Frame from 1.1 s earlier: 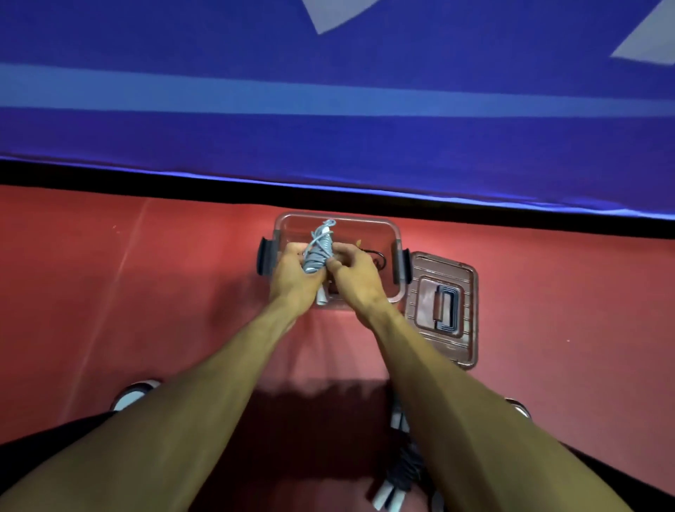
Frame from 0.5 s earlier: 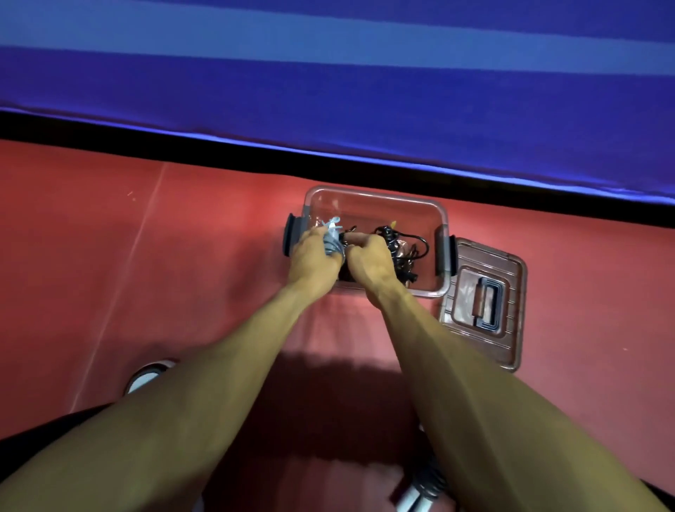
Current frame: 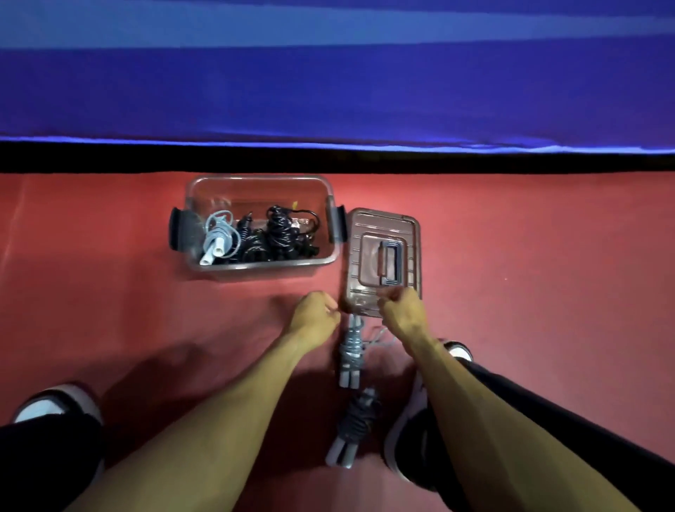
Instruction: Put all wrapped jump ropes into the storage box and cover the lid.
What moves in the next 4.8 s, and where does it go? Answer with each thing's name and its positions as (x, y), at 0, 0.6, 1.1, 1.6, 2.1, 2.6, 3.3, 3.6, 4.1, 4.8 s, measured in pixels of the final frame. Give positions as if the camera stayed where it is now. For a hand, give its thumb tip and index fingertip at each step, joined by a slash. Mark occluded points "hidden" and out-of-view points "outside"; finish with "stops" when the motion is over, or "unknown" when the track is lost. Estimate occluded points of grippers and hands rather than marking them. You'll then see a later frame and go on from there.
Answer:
gray wrapped jump rope with white handles: (351, 349) (367, 338) (316, 239) (228, 212) (242, 224) stops
gray wrapped jump rope with white handles: (355, 424) (355, 424) (355, 424) (355, 424) (355, 424) (355, 424) (365, 352) (297, 246) (269, 219) (273, 230)
left hand: (334, 316)/(336, 315) (378, 340)/(365, 339) (326, 235)/(312, 232) (232, 199)/(234, 211) (233, 236)/(243, 227) (353, 389)/(346, 372) (373, 331)/(360, 320) (307, 201)/(278, 212) (257, 239)/(269, 220) (365, 280)/(373, 279)
right hand: (383, 307)/(371, 302) (375, 337)/(369, 334) (349, 234)/(353, 243) (236, 228)/(252, 209) (270, 236)/(273, 219) (373, 359)/(375, 354) (369, 310)/(368, 327) (294, 227)/(301, 238) (288, 228)/(284, 215) (409, 281)/(411, 272)

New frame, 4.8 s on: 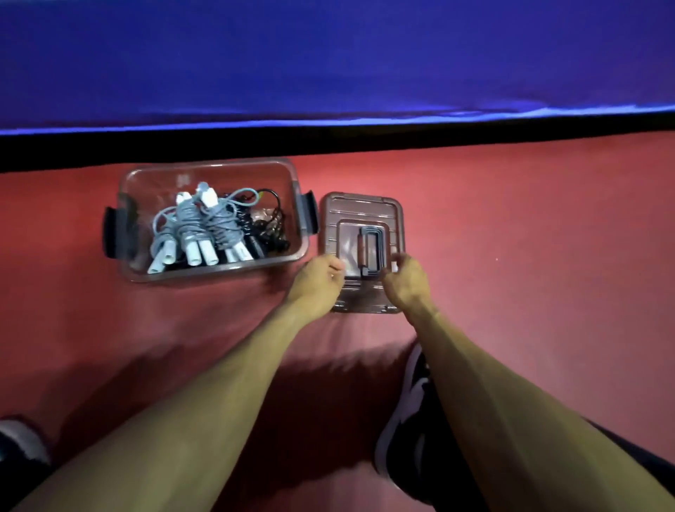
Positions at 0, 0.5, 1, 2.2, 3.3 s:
translucent brown box lid with handle: (362, 251) (367, 253) (387, 251) (220, 237) (228, 218)
left hand: (337, 276)/(346, 273) (343, 292)/(331, 291) (340, 258)/(348, 247) (113, 250)/(118, 185) (146, 223)/(123, 217)
right hand: (388, 271)/(390, 260) (389, 304)/(397, 292) (415, 270)/(409, 282) (298, 211)/(313, 203) (288, 188)/(303, 219)

